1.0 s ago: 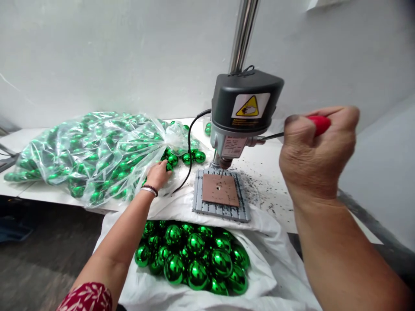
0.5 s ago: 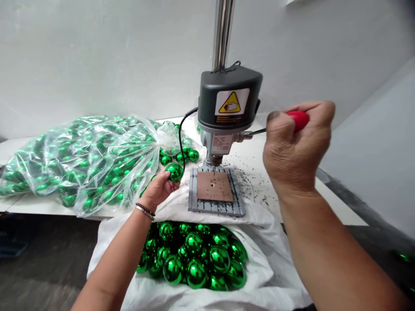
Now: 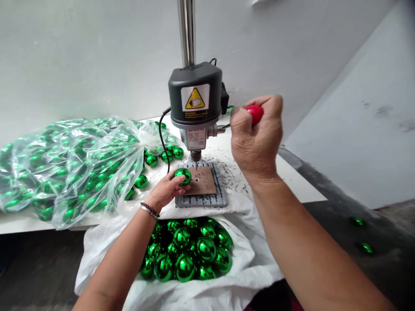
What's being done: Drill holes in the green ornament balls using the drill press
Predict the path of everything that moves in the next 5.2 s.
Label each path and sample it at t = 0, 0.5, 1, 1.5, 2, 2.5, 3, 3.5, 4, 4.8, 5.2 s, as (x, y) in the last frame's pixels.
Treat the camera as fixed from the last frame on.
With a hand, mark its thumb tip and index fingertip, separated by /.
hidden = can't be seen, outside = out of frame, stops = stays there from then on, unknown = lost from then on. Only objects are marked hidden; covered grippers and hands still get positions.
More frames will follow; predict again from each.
shiny green ornament ball: (183, 177) (191, 175) (198, 175) (197, 175) (198, 176) (198, 176) (182, 194) hidden hidden hidden hidden
shiny green ornament ball: (141, 181) (141, 181) (141, 181) (141, 181) (141, 181) (141, 181) (141, 181) (145, 182) (153, 180) (189, 174) (195, 174)
drill press lever with red knob: (253, 114) (253, 116) (252, 118) (252, 129) (250, 141) (244, 162) (254, 107) (254, 114) (253, 117) stops
left hand: (187, 176)/(185, 172) (198, 175)/(194, 171) (205, 182)/(200, 169) (205, 182)/(198, 168) (205, 183)/(200, 171) (205, 183)/(201, 174) (188, 206)/(187, 186) (148, 181)/(144, 177) (152, 178)/(154, 170) (197, 174)/(192, 167) (201, 180)/(197, 168)
right hand: (236, 108)/(244, 112) (237, 107)/(241, 112) (238, 108)/(244, 113) (236, 123)/(243, 127) (238, 137)/(243, 139) (232, 152)/(237, 152) (233, 106)/(243, 109) (235, 112)/(245, 112) (233, 113)/(243, 114) (237, 109)/(241, 113) (235, 107)/(240, 113)

